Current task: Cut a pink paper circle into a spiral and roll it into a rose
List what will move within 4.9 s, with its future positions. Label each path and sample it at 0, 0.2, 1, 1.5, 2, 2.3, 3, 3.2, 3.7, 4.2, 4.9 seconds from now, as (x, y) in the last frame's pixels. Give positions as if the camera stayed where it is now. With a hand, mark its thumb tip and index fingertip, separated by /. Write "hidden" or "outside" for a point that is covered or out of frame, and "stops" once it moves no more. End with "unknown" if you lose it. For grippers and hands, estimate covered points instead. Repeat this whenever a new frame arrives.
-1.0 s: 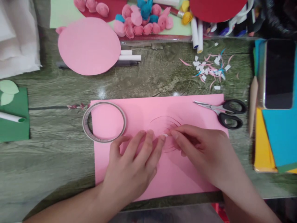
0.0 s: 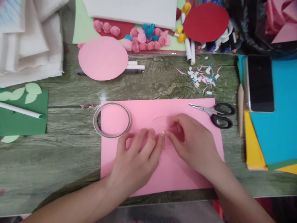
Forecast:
pink paper spiral: (164, 131) (165, 130) (162, 137) (163, 134) (164, 141) (167, 146) (175, 165) (176, 167) (176, 166) (176, 161) (176, 159)
left hand: (156, 151)/(162, 136) (155, 151)/(162, 137) (144, 142)/(148, 139) (158, 116)/(159, 117) (159, 120)/(164, 124) (162, 131)/(168, 127) (191, 140)/(186, 149) (194, 146)/(187, 150) (192, 144)/(186, 144) (183, 146)/(188, 143) (184, 146)/(187, 147)
right hand: (169, 130)/(171, 127) (170, 129)/(170, 127) (178, 116)/(175, 113) (181, 117)/(175, 119) (181, 118)/(178, 119) (188, 122)/(183, 122) (189, 149)/(186, 141) (188, 153)/(189, 141) (196, 147)/(189, 146) (197, 146)/(184, 146) (190, 147)/(185, 147)

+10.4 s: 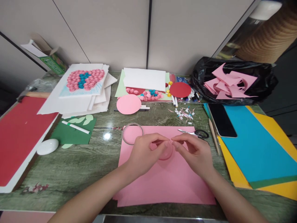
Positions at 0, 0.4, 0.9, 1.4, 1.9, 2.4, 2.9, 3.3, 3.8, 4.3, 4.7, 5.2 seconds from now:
left hand: (168, 143)/(172, 144) (168, 144)/(172, 145) (167, 144)/(173, 145) (167, 146)/(174, 144) (167, 146)/(173, 147) (167, 146)/(174, 148) (165, 149)/(175, 149) (167, 153)/(177, 150) (172, 155)/(182, 152) (176, 154)/(179, 155) (172, 152)/(174, 158) (171, 145)/(174, 148)
right hand: (174, 143)/(172, 141) (174, 143)/(173, 143) (173, 144)/(173, 144) (172, 144)/(174, 146) (172, 145)/(174, 147) (171, 145)/(174, 148) (171, 147)/(176, 146) (171, 148)/(177, 147) (170, 149)/(180, 147) (172, 148)/(185, 150) (170, 148)/(185, 150) (174, 145)/(178, 145)

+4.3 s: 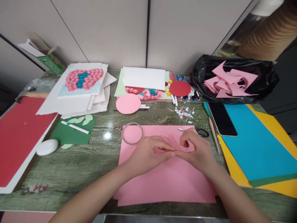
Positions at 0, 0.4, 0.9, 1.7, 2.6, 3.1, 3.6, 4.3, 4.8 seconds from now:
left hand: (176, 154)/(179, 155) (172, 151)/(174, 158) (171, 145)/(174, 147) (169, 148)/(179, 143) (163, 151)/(176, 145) (170, 155)/(178, 149) (175, 154)/(179, 150) (169, 144)/(172, 144) (169, 148)/(180, 144)
right hand: (172, 147)/(185, 149) (170, 147)/(186, 150) (174, 145)/(178, 145) (175, 142)/(171, 137) (174, 145)/(177, 144) (171, 145)/(179, 147) (170, 145)/(182, 149) (170, 146)/(170, 140) (173, 143)/(171, 138)

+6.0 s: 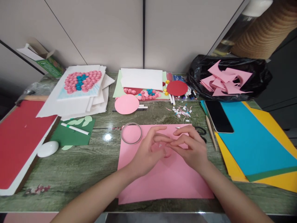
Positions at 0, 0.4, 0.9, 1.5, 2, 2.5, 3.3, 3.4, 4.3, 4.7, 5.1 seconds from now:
left hand: (169, 150)/(167, 130) (176, 153)/(172, 137) (171, 145)/(165, 130) (173, 147)/(168, 130) (175, 151)/(171, 134) (168, 143)/(165, 131) (171, 146)/(168, 132) (171, 147)/(169, 134) (169, 144)/(166, 132) (172, 147)/(169, 135) (173, 151)/(172, 139)
right hand: (169, 143)/(172, 146) (168, 145)/(175, 151) (167, 143)/(168, 143) (169, 142)/(167, 143) (165, 145)/(173, 149) (169, 142)/(166, 141) (168, 142)/(164, 135) (168, 142)/(164, 137) (169, 142)/(160, 136) (168, 142)/(164, 133) (168, 143)/(161, 141)

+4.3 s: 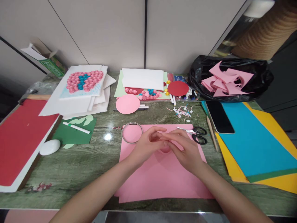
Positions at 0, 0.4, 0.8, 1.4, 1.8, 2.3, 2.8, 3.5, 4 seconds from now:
left hand: (170, 143)/(167, 132) (172, 146)/(170, 135) (174, 150)/(173, 138) (169, 143)/(167, 131) (169, 142)/(165, 130) (171, 146)/(169, 135) (171, 147)/(169, 134) (170, 142)/(167, 131) (174, 148)/(171, 136)

